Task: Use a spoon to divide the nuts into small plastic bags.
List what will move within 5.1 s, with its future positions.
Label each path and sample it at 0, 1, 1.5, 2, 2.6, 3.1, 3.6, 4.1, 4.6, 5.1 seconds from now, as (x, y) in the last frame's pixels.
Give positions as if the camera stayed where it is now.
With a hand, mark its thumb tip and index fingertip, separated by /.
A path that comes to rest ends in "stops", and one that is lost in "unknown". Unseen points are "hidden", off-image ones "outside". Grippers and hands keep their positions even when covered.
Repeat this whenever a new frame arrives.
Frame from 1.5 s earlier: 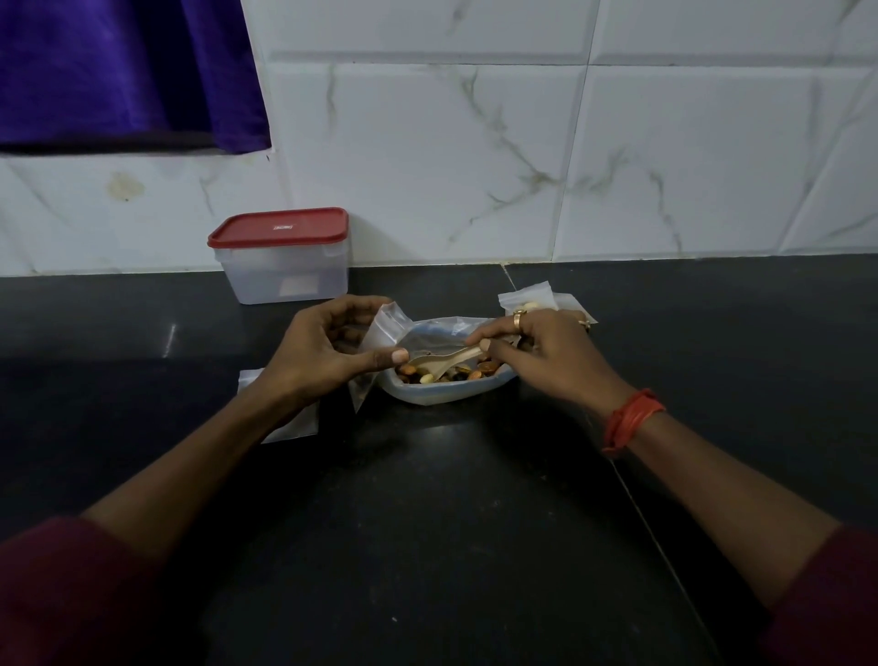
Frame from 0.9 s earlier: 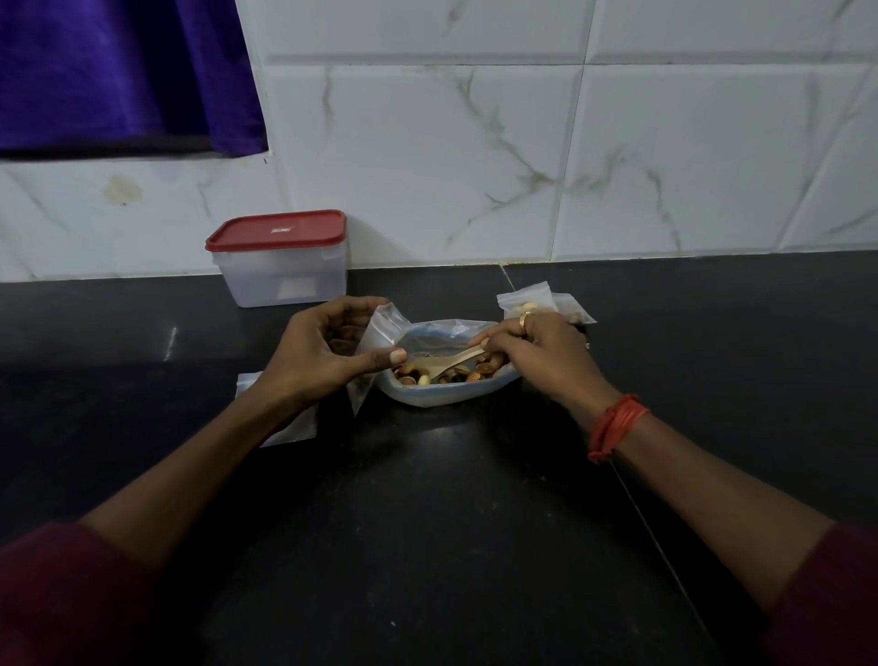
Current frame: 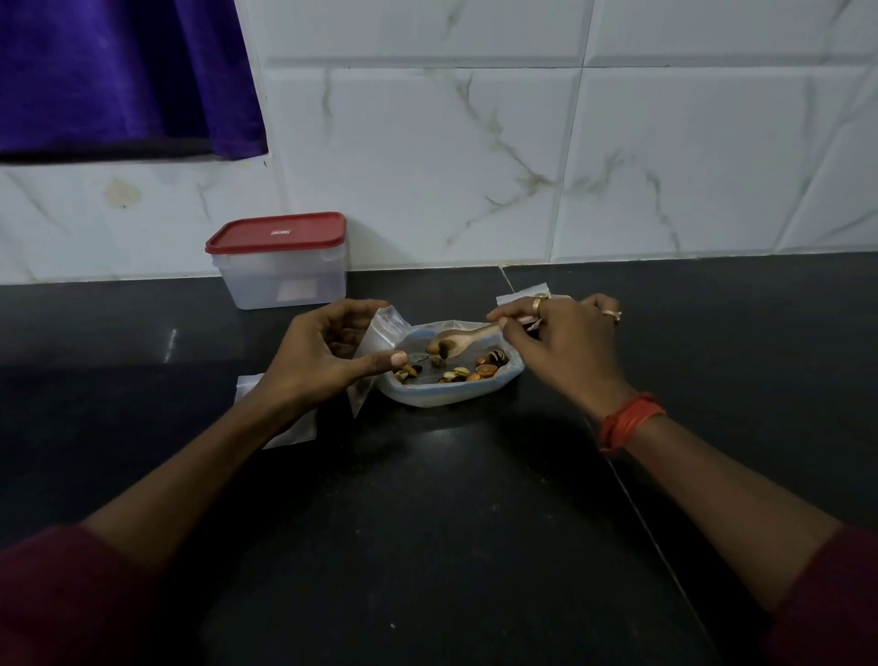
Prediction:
small wooden spoon: (473, 336) (452, 365) (463, 327) (427, 317) (424, 309) (465, 348) (462, 360) stops
small clear zip bag: (376, 353) (375, 354) (375, 354) (372, 353) (372, 354) (372, 345) (400, 353) (456, 384) (442, 372) (451, 381)
left hand: (397, 359)/(388, 304) (395, 357)/(387, 303) (398, 356)/(388, 302) (395, 353)/(386, 305) (391, 353)/(383, 311) (391, 338)/(375, 283) (433, 355)/(406, 281) (417, 350)/(419, 327) (414, 346)/(416, 312) (434, 354)/(430, 346)
right hand: (503, 317)/(487, 318) (475, 349)/(456, 351) (516, 315)/(496, 324) (462, 321)/(449, 301) (463, 326)/(452, 297) (493, 325)/(478, 327) (430, 348)/(421, 331) (483, 333)/(479, 338) (454, 354)/(454, 312) (454, 355)/(454, 339)

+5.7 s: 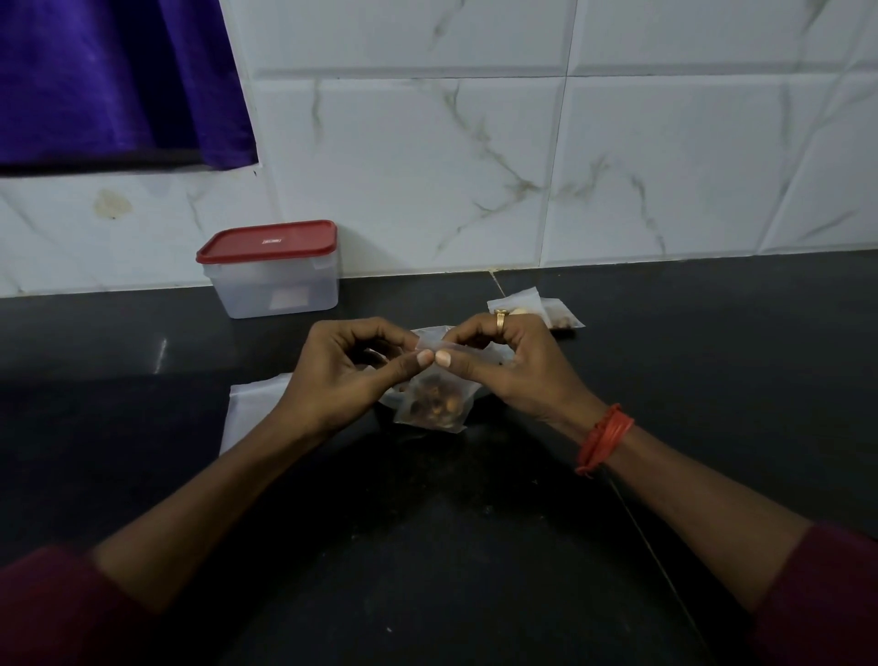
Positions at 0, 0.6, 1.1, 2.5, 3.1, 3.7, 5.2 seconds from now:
small clear zip bag: (440, 389) (429, 377) (436, 371) (487, 300) (492, 308) stops
small clear zip bag: (254, 409) (254, 409) (254, 409) (254, 409) (254, 409) (265, 420) (434, 352)
left hand: (426, 354)/(423, 349) (413, 340)/(407, 339) (407, 338)/(409, 330) (348, 305)/(345, 291) (349, 303)/(340, 285) (295, 378)/(298, 367) (406, 345)/(411, 335)
right hand: (439, 354)/(439, 348) (438, 348)/(445, 338) (443, 339)/(468, 347) (492, 309)/(502, 313) (457, 319)/(459, 307) (421, 392)/(412, 378) (404, 354)/(410, 324)

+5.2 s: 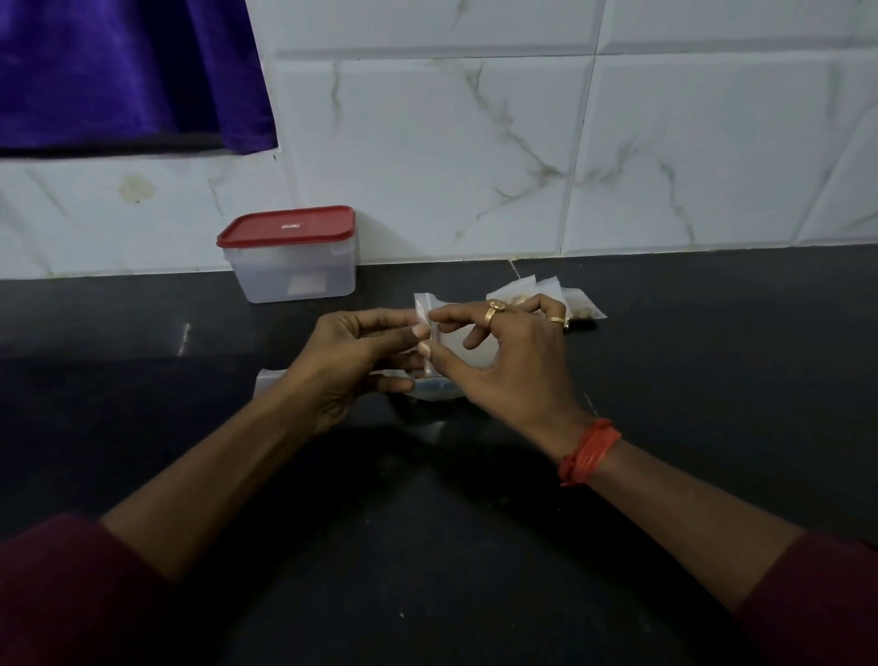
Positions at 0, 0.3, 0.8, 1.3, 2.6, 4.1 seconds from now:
small clear zip bag: (453, 338) (428, 330) (438, 330) (431, 324) (428, 348) (378, 337)
left hand: (423, 331)/(429, 322) (427, 328)/(425, 324) (431, 337)/(422, 334) (405, 315)/(402, 296) (444, 389)/(437, 298) (403, 326)/(395, 308)
right hand: (421, 340)/(428, 310) (424, 335)/(426, 307) (463, 328)/(452, 325) (450, 339)/(436, 321) (439, 362)/(438, 316) (491, 352)/(504, 345)

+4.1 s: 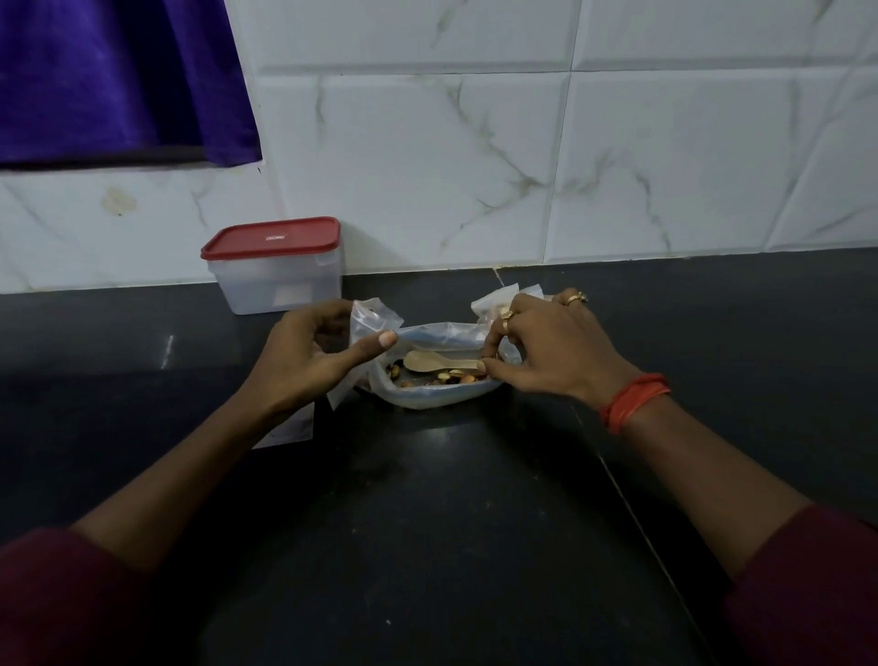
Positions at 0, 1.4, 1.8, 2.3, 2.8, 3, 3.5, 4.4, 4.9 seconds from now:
small wooden spoon: (450, 364) (479, 338) (477, 342) (465, 354) (472, 345) (475, 332) (428, 323) (484, 341) (466, 358)
small clear zip bag: (361, 347) (368, 356) (368, 356) (370, 353) (374, 359) (375, 362) (376, 360) (376, 364) (376, 367)
left hand: (387, 335)/(379, 318) (401, 361)/(393, 318) (391, 357)/(393, 312) (391, 357)/(393, 310) (400, 366)/(393, 325) (402, 372)/(393, 334) (406, 365)/(392, 330) (397, 366)/(387, 321) (399, 364)/(389, 317)
right hand: (475, 359)/(488, 351) (493, 284)/(487, 307) (487, 288)/(481, 308) (493, 305)/(477, 324) (510, 306)/(493, 323) (516, 296)/(498, 311) (441, 327)/(434, 314) (495, 293)/(495, 315) (495, 314)/(478, 335)

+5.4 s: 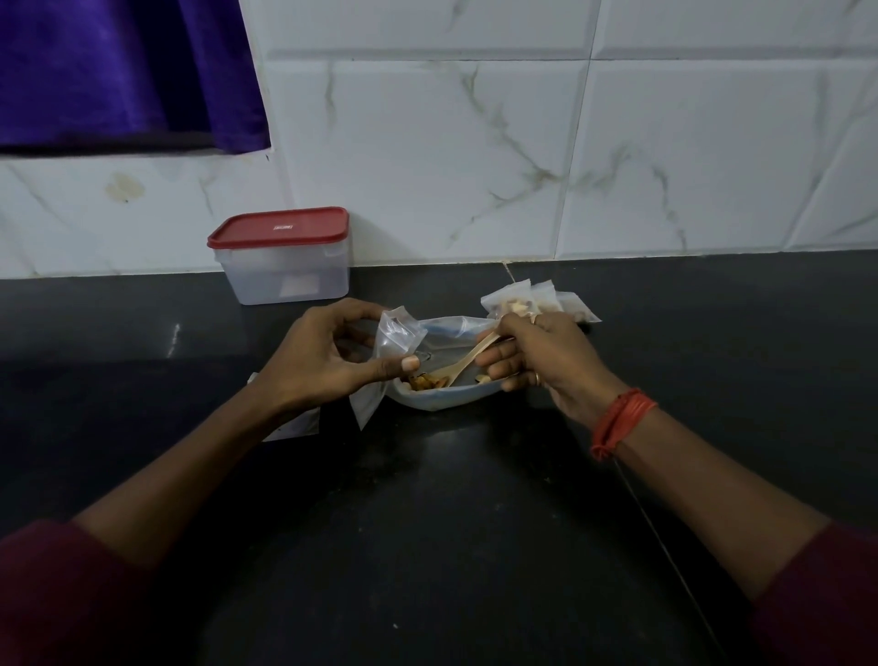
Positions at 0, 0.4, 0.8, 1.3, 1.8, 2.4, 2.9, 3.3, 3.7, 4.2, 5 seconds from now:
small wooden spoon: (466, 360) (483, 342) (464, 314) (447, 313) (461, 327) (451, 343) (450, 352) (457, 344) (458, 341) (466, 344) (453, 365)
small clear zip bag: (386, 361) (385, 361) (388, 364) (381, 358) (359, 321) (362, 322) (363, 323) (373, 330) (379, 336) (382, 346) (382, 349)
left hand: (410, 355)/(397, 310) (410, 362)/(400, 314) (415, 376)/(407, 322) (409, 359)/(395, 312) (378, 310)/(366, 282) (381, 314)/(368, 276) (382, 314)/(369, 278) (391, 324)/(382, 289) (407, 336)/(392, 302) (411, 346)/(396, 297) (400, 345)/(394, 303)
right hand: (499, 325)/(481, 345) (524, 309)/(502, 322) (511, 289)/(483, 297) (477, 315)/(458, 304) (489, 320)/(471, 318) (470, 338)/(451, 335) (482, 341)/(453, 339) (487, 330)/(463, 330) (489, 324)/(467, 327) (490, 321)/(470, 326) (479, 345)/(455, 348)

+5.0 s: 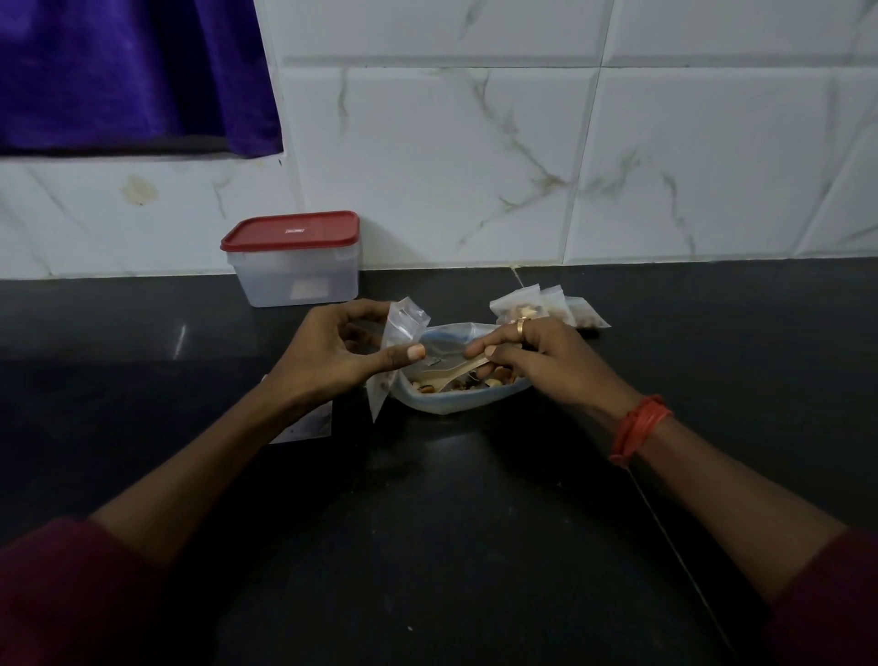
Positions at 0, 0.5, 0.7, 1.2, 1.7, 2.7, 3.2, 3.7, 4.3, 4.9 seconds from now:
small wooden spoon: (464, 369) (478, 346) (485, 316) (453, 312) (455, 324) (476, 340) (467, 352) (472, 336) (492, 343) (490, 356)
right hand: (490, 349)/(466, 352) (523, 318)/(499, 327) (539, 297)/(513, 300) (484, 319)/(470, 300) (492, 321)/(471, 306) (514, 326)/(490, 327) (509, 336)/(482, 341) (518, 329)/(490, 329) (522, 322)/(498, 322) (523, 320)/(498, 332)

